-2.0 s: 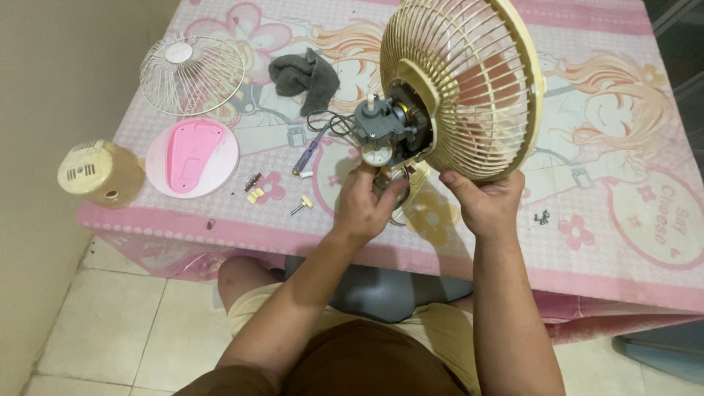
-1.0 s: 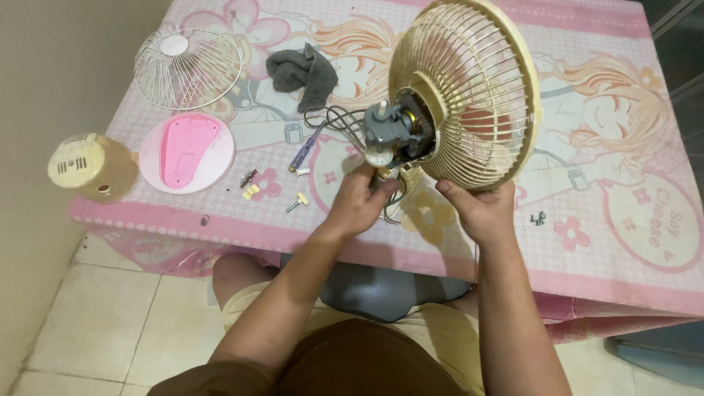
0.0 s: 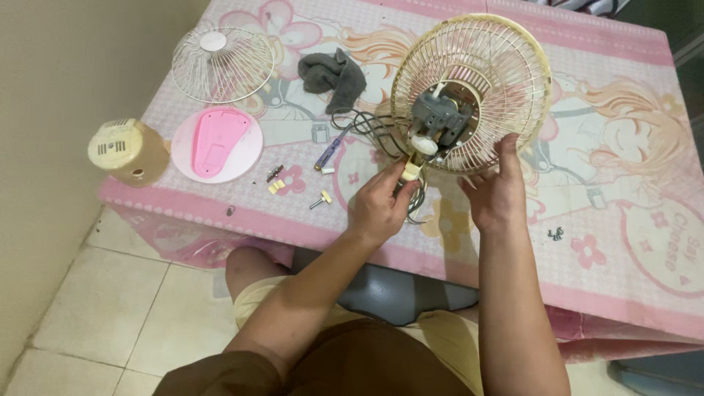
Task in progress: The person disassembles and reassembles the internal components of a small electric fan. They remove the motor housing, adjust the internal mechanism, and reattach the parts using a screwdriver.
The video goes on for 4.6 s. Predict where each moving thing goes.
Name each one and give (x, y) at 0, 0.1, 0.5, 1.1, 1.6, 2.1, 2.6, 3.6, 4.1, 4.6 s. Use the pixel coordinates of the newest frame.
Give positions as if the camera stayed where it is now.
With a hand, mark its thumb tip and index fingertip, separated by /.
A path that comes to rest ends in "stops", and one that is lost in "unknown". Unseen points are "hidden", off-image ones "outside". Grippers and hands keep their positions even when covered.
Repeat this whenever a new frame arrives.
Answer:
cream fan head with grille and exposed motor: (464, 101) (462, 99) (433, 134) (435, 140) (440, 136) (464, 85) (456, 95) (465, 101) stops
left hand: (415, 183)/(406, 160) (415, 182)/(404, 158) (417, 183)/(407, 160) (425, 120)/(401, 96) (451, 124)/(440, 91) (443, 140)/(428, 89) (423, 182)/(410, 131) (428, 201)/(415, 175) (421, 190)/(410, 171) (317, 175)/(318, 167)
right hand: (516, 139)/(493, 137) (494, 145)/(509, 153) (449, 171)/(469, 167) (453, 173)/(437, 174) (408, 202)/(458, 186) (482, 172)/(489, 162) (559, 103)/(533, 93) (573, 116)/(537, 87) (578, 133)/(542, 94) (569, 136)/(537, 95)

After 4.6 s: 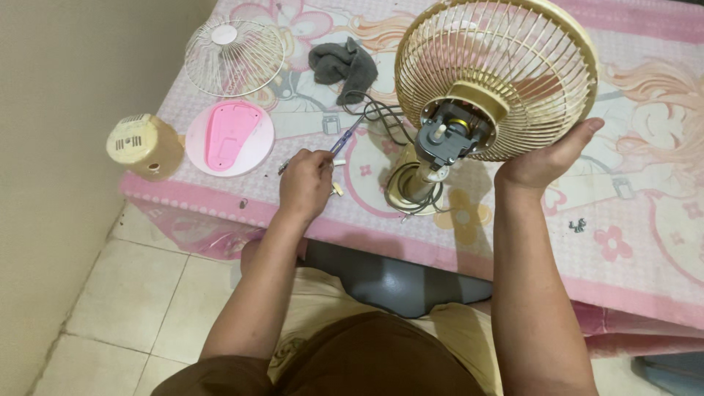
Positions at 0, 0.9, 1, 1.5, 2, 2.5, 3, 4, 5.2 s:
metal bolt with cream wing knob: (336, 189) (399, 165) (401, 166) (406, 162) (414, 160) (408, 160) hidden hidden hidden
left hand: (329, 166)/(330, 159) (392, 173)/(396, 151) (394, 175)/(397, 153) (398, 170)/(400, 152) (406, 171)/(408, 151) (406, 156)/(409, 165) (397, 152)/(396, 165) (403, 175)/(405, 166) (409, 171)/(408, 173)
right hand: (600, 126)/(566, 81) (594, 125)/(561, 90) (593, 126)/(561, 90) (597, 127)/(564, 91) (596, 130)/(570, 92) (592, 129)/(559, 93) (592, 130)/(555, 96) (591, 131)/(554, 97) (589, 134)/(545, 103)

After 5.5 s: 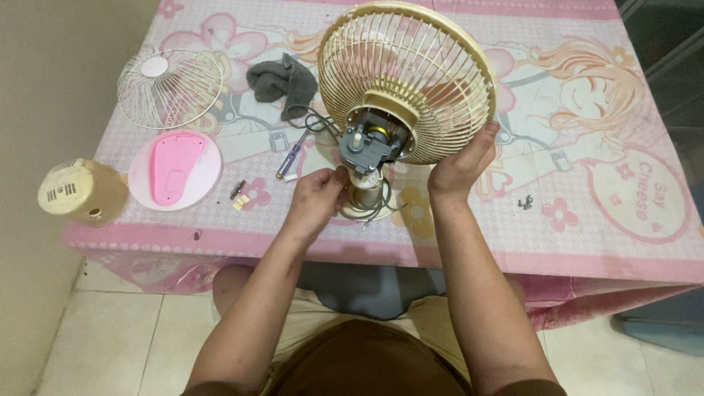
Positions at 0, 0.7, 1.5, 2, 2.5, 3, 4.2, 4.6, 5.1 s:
cream fan head with grille and exposed motor: (400, 93) (404, 94) (402, 92) (395, 94) (393, 89) (389, 96) (369, 90) (372, 88) (366, 96)
left hand: (347, 178)/(353, 184) (357, 187)/(356, 178) (359, 182)/(359, 179) (359, 187)/(363, 178) (356, 191)/(356, 182) (350, 167)/(341, 138) (367, 121)/(350, 133) (366, 109)/(350, 125) (320, 172)/(315, 165)
right hand: (498, 126)/(461, 101) (498, 124)/(459, 101) (496, 121)/(460, 95) (503, 113)/(463, 81) (487, 110)/(451, 85) (480, 112)/(449, 88) (374, 187)/(380, 168) (372, 192)/(377, 173) (372, 208)/(379, 182)

